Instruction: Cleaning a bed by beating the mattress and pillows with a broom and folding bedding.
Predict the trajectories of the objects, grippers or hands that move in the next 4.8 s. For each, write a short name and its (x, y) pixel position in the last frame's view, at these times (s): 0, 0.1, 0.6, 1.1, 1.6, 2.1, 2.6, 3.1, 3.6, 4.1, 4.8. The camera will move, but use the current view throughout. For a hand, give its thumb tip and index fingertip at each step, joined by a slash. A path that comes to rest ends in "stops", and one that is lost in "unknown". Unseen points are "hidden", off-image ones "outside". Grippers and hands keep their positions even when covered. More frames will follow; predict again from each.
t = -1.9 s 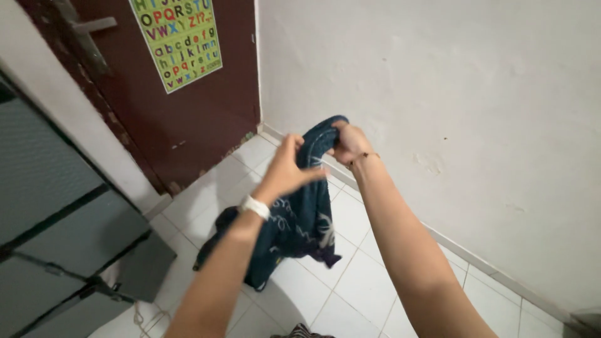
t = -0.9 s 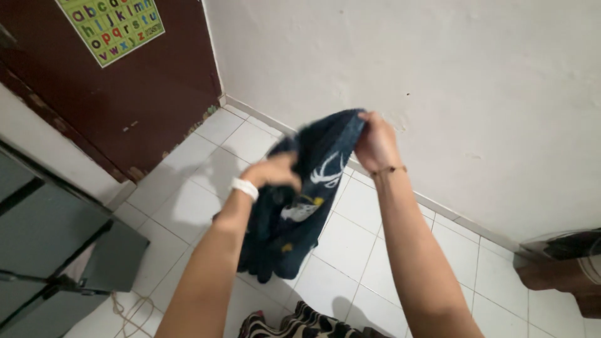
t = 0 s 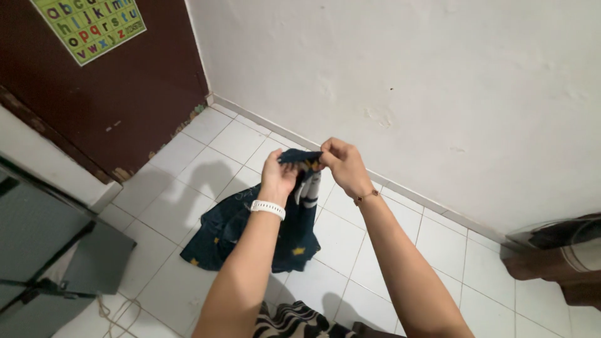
dark teal blanket with stars: (282, 221) (289, 217) (331, 189) (291, 216) (282, 214) (308, 188) (311, 209) (362, 201) (302, 217) (301, 224) (296, 219)
left hand: (279, 150)/(287, 151) (266, 152)/(269, 152) (204, 176)/(207, 172) (263, 159)/(243, 141) (275, 168)/(284, 185) (279, 170)/(278, 175) (334, 167)/(329, 155) (235, 182)/(234, 182) (323, 163)/(328, 150) (316, 169)/(301, 168) (338, 182)/(327, 179)
right hand: (322, 156)/(323, 157) (339, 148)/(335, 150) (575, 112)/(555, 114) (372, 157)/(370, 145) (302, 149)/(289, 140) (386, 132)/(373, 116) (357, 160)/(360, 155) (538, 146)/(544, 147) (327, 178)/(328, 175) (317, 185)/(316, 176) (346, 177)/(342, 152)

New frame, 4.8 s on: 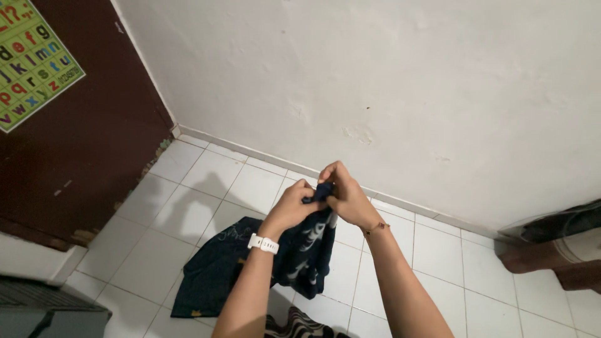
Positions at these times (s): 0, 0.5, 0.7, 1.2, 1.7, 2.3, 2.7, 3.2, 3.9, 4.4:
dark teal blanket with stars: (286, 253) (292, 228) (292, 218) (285, 246) (292, 254) (293, 259) (264, 256) (253, 255) (316, 266) (356, 279)
left hand: (324, 205)/(312, 204) (276, 169)/(268, 170) (245, 155)/(242, 156) (305, 172)/(304, 182) (313, 186)/(320, 191) (310, 200)/(298, 192) (315, 200)/(303, 193) (316, 202)/(317, 209) (378, 230)/(377, 223) (407, 253)/(412, 251)
right hand: (331, 202)/(324, 178) (369, 210)/(366, 207) (397, 215)/(397, 204) (348, 203)/(335, 187) (319, 208)/(330, 214) (344, 195)/(349, 195) (329, 198)/(336, 191) (325, 207)/(325, 204) (390, 224)/(398, 221) (461, 236)/(468, 233)

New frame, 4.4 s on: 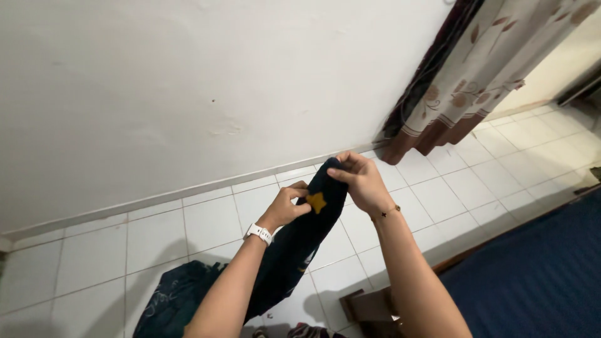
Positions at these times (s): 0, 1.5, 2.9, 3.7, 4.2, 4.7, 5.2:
dark teal blanket with stars: (282, 258) (289, 209) (305, 187) (264, 207) (268, 151) (231, 228) (194, 178)
left hand: (309, 206)/(312, 201) (251, 207)/(247, 203) (177, 174)/(179, 170) (190, 155)/(193, 145) (109, 87)/(136, 95) (212, 175)/(207, 173) (143, 137)/(160, 135)
right hand: (331, 170)/(334, 165) (383, 85)/(389, 77) (480, 120)/(481, 115) (374, 240)/(381, 230) (388, 94)/(405, 78) (244, 140)/(236, 144) (290, 195)/(288, 184)

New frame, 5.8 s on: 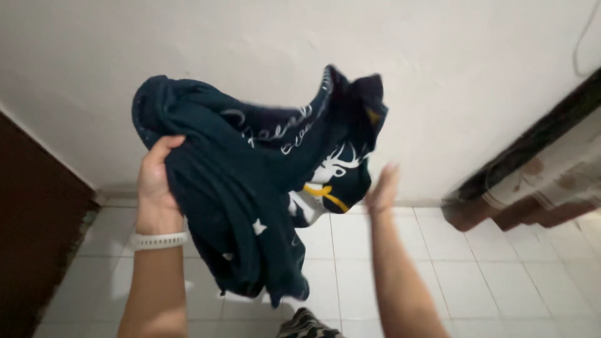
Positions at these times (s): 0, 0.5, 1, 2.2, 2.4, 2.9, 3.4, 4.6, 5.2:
dark teal blanket with stars: (254, 178) (242, 209) (267, 196) (308, 220) (304, 240) (291, 239) (296, 227) (309, 227) (314, 232)
left hand: (183, 137)/(203, 132) (194, 133)/(209, 134) (211, 144)/(223, 145) (212, 191)/(208, 189) (165, 183)/(169, 189) (150, 178)/(147, 184) (140, 182)/(122, 185) (134, 178)/(116, 174) (97, 181)/(69, 184)
right hand: (390, 165)/(390, 159) (301, 171)/(295, 168) (374, 137)/(366, 135) (385, 199)/(386, 200) (436, 166)/(435, 168) (432, 188)/(440, 200) (478, 173)/(464, 187) (512, 176)/(514, 186) outside/(596, 180)

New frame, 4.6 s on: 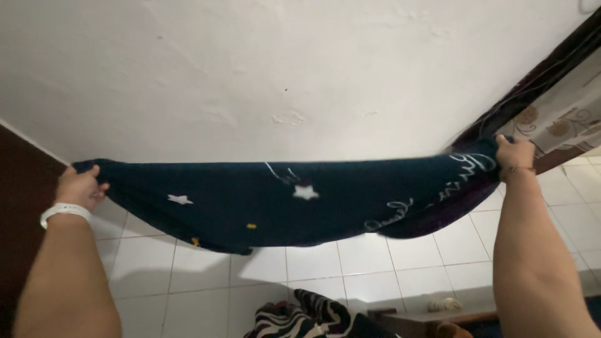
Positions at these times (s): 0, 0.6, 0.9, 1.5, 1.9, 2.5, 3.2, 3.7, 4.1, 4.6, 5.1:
dark teal blanket with stars: (296, 202) (301, 209) (301, 214) (300, 182) (316, 177) (367, 188) (315, 149) (313, 183) (370, 214) (541, 292) outside
left hand: (97, 168)/(76, 166) (54, 176)/(21, 182) (169, 105)/(137, 92) (315, 98)/(309, 74) (326, 119)/(318, 99) (260, 154)/(266, 168) (204, 62)/(211, 55) (240, 110)/(242, 105) (330, 108)/(330, 106) (564, 161)/(579, 134) outside
right hand: (498, 131)/(500, 141) (599, 132)/(582, 129) (491, 61)/(500, 61) (310, 87)/(324, 52) (314, 73)/(331, 86) (476, 57)/(475, 77) (444, 81)/(442, 97) (395, 173)/(411, 134) (494, 255)/(499, 242) outside outside

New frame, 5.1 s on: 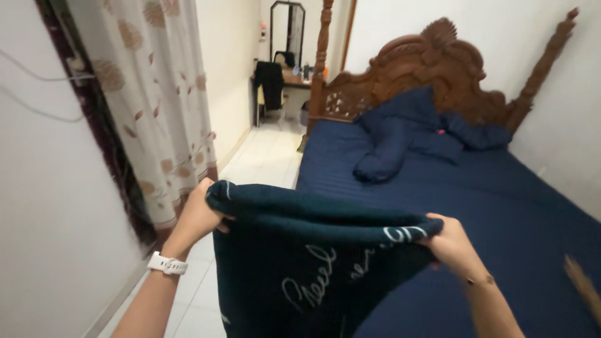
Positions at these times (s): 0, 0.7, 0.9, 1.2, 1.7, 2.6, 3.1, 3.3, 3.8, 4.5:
dark teal blanket with stars: (305, 258) (354, 239) (354, 215) (383, 120) (385, 213) (376, 243) (370, 260) (369, 257) (372, 271) (359, 268)
left hand: (231, 203)/(224, 195) (322, 183)/(324, 181) (325, 150)/(327, 142) (350, 39)/(354, 20) (326, 232)/(334, 222) (326, 252)/(313, 232) (313, 303)/(325, 284) (313, 299)/(320, 288) (310, 256)/(311, 251) (310, 262)/(296, 267)
right hand: (417, 232)/(418, 236) (450, 208)/(447, 211) (442, 165)/(438, 161) (503, 69)/(499, 68) (469, 258)/(462, 251) (438, 270)/(467, 247) (426, 329)/(413, 302) (428, 321)/(418, 309) (438, 272)/(429, 263) (418, 282)/(422, 297)

